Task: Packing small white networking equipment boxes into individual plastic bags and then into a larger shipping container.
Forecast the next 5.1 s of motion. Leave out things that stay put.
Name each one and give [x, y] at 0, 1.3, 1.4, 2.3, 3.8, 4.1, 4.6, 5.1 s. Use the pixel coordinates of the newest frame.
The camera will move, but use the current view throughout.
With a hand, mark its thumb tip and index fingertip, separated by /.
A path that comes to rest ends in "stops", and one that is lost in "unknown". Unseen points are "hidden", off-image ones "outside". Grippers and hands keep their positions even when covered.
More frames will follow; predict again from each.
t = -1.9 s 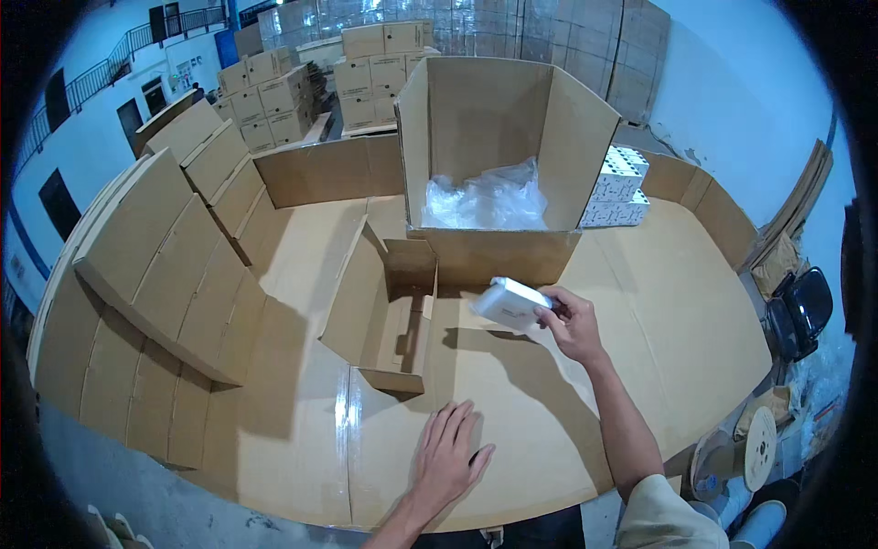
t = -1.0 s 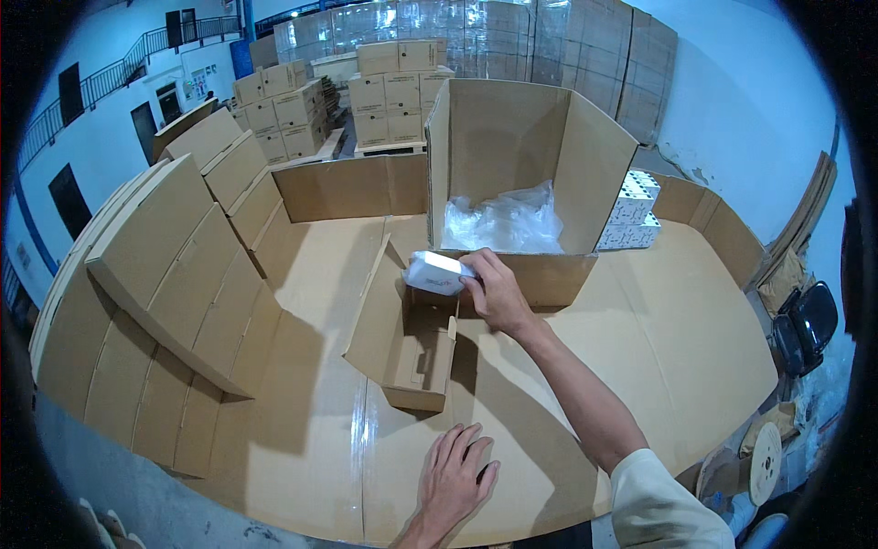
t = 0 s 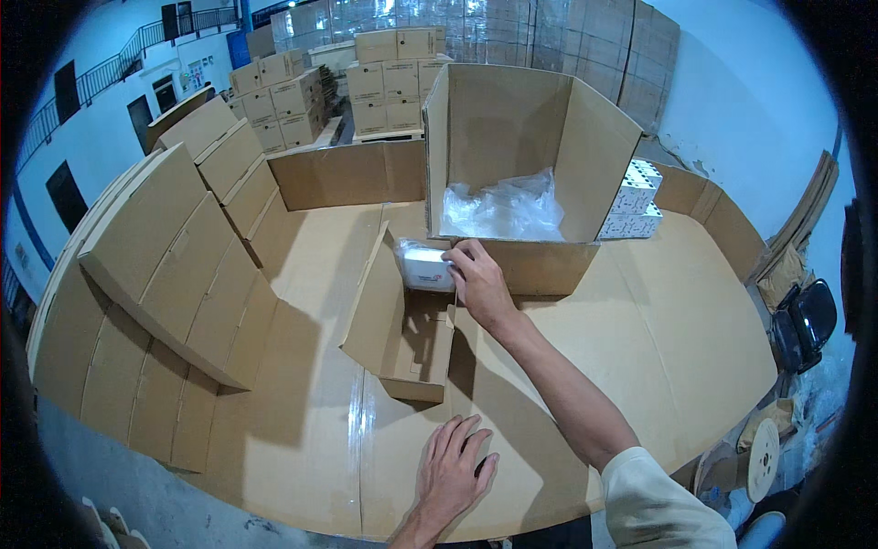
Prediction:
small white equipment box: hidden [583, 228] [583, 228] [580, 235] [525, 315] [533, 323] [532, 336] [541, 334]
left hand: [496, 458]/[487, 434] [530, 356]/[524, 329] [530, 347]/[524, 321] [528, 350]/[525, 322] [505, 337]/[501, 316] [511, 345]/[497, 307] [507, 352]/[503, 329] [526, 296]/[528, 278]
right hand: [452, 272]/[447, 258] [602, 309]/[589, 287] [604, 296]/[594, 267] [585, 248]/[582, 231] [549, 334]/[545, 326] [546, 342]/[554, 329] [546, 354]/[551, 332] [567, 355]/[566, 325]

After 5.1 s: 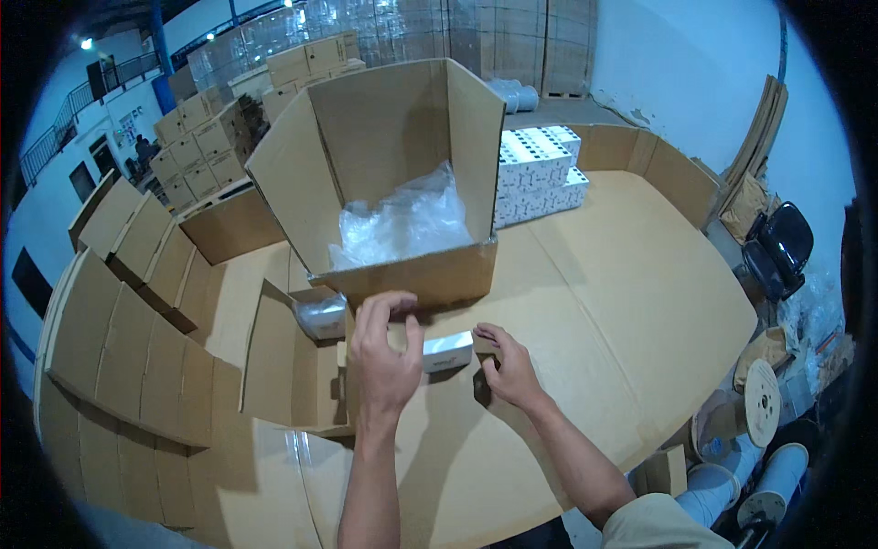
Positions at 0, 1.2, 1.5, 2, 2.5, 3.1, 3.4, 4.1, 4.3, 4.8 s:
clear plastic bag: hidden [400, 216] [409, 211] [405, 203] [401, 193] [411, 186] [458, 369] [433, 399] [442, 400] [432, 392]
left hand: [407, 321]/[404, 301] [388, 228]/[373, 219] [393, 204]/[388, 204] [388, 185]/[384, 183] [382, 168]/[376, 166] [350, 188]/[341, 187] [407, 387]/[409, 387] [397, 380]/[407, 389] [402, 380]/[409, 384] [395, 378]/[406, 387]
right hand: [491, 358]/[483, 327] [493, 370]/[483, 348] [496, 369]/[484, 347] [496, 368]/[485, 346] [494, 368]/[486, 346] [482, 356]/[482, 337] [476, 383]/[469, 372] [463, 365]/[463, 377] [472, 364]/[471, 379] [448, 378]/[451, 386]

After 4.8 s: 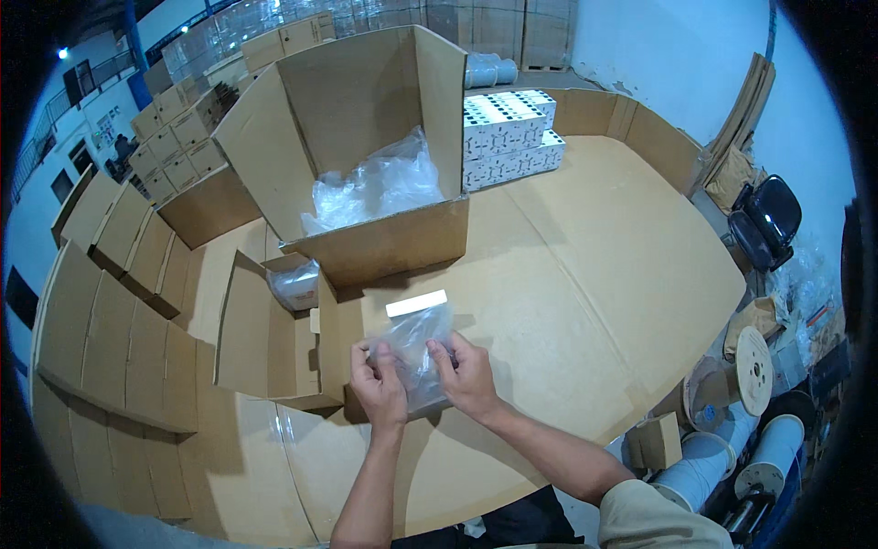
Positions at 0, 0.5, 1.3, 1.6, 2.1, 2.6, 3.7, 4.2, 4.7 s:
small white equipment box: [417, 309] [417, 309] [417, 309] [417, 309] [417, 309] [417, 309] [418, 310] [439, 306] [437, 274]
clear plastic bag: [414, 357] [426, 363] [436, 367] [432, 370] [426, 369] [424, 375] [419, 355] stops
left hand: [376, 342]/[388, 352] [378, 342]/[387, 349] [441, 364]/[406, 337] [439, 364]/[405, 339] [432, 361]/[402, 339] [437, 370]/[406, 345] [436, 371]/[402, 337] stops
right hand: [431, 341]/[435, 350] [445, 328]/[440, 338] [477, 306]/[468, 303] [454, 336]/[452, 323] [453, 357]/[448, 344] [440, 376]/[434, 358] [449, 319]/[438, 286] [464, 307]/[457, 286] [466, 289]/[476, 282]

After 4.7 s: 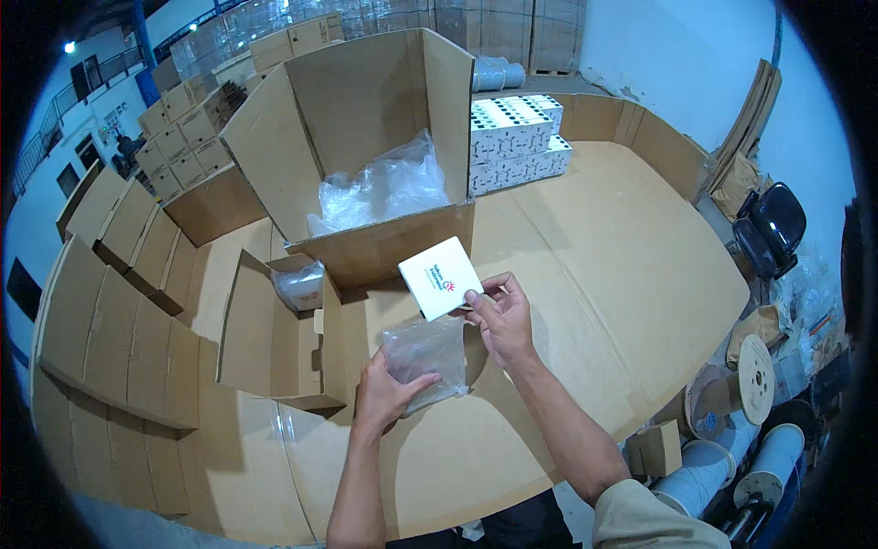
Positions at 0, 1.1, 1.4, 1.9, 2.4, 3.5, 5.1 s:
small white equipment box: [440, 277] [437, 306] [438, 313] [424, 332] [408, 336] [416, 350] [434, 323]
clear plastic bag: [425, 360] [424, 366] [423, 369] [420, 367] [415, 365] [417, 352] [430, 317]
left hand: [440, 378]/[411, 341] [417, 353]/[399, 341] [416, 353]/[397, 340] [408, 346]/[392, 335] [391, 338]/[384, 338] [373, 336]/[369, 331] [407, 340]/[399, 326]
right hand: [470, 293]/[479, 286] [467, 304]/[479, 293] [467, 305]/[479, 294] [451, 319]/[456, 307] [436, 333]/[436, 315] [441, 315]/[426, 313] [443, 334]/[442, 302]

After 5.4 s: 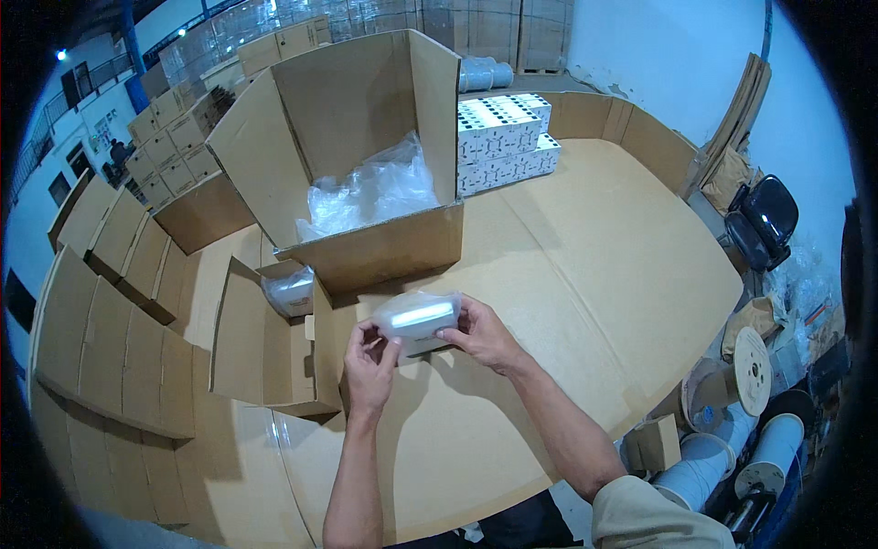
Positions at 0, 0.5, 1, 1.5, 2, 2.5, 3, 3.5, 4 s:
left hand: [396, 338]/[391, 327] [400, 331]/[401, 322] [406, 331]/[406, 323] [401, 327]/[396, 338] [392, 323]/[379, 341] [393, 323]/[381, 338] [391, 326]/[377, 335] [419, 339]/[414, 320] [428, 334]/[413, 318]
right hand: [437, 334]/[432, 306] [433, 327]/[426, 316] [437, 323]/[427, 317] [438, 320]/[442, 323] [452, 317]/[449, 304] [439, 336]/[427, 319] [436, 335]/[428, 317] [438, 333]/[432, 315] [445, 335]/[435, 315]

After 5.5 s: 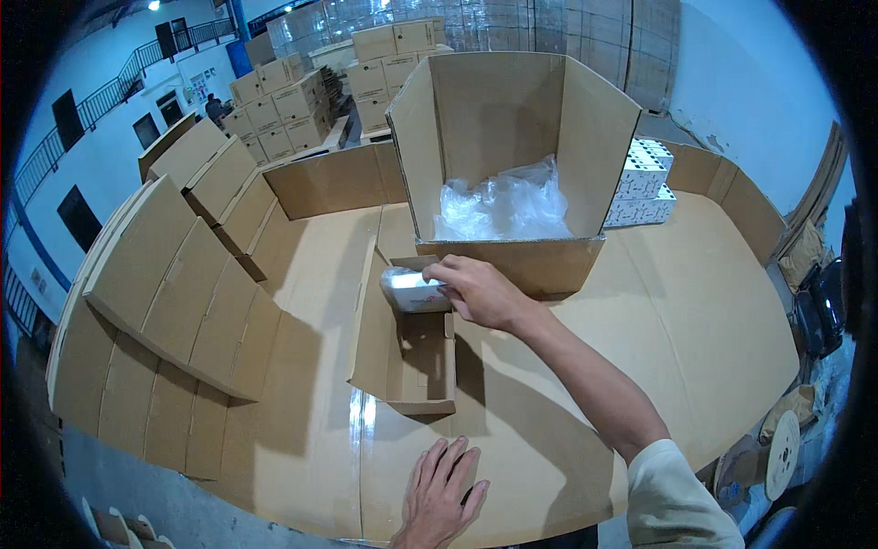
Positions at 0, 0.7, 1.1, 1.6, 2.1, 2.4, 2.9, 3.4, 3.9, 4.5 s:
small white equipment box: hidden hidden hidden [655, 212] [655, 212] [655, 212] [654, 212] [654, 223] [664, 259] [562, 338]
left hand: [486, 484]/[473, 453] [484, 484]/[472, 454] [480, 476]/[471, 443] [523, 388]/[522, 354] [533, 359]/[533, 329] [539, 357]/[538, 328] [536, 356]/[535, 328] [539, 356]/[533, 330] [536, 357]/[534, 329] [515, 342]/[517, 335]
right hand: [445, 291]/[429, 277] [430, 292]/[432, 289] [430, 315]/[423, 281] [610, 315]/[609, 285] [656, 248]/[659, 219] [663, 229]/[663, 200] [665, 226]/[660, 203] [668, 228]/[664, 212] [671, 267]/[672, 253] [574, 347]/[573, 326]

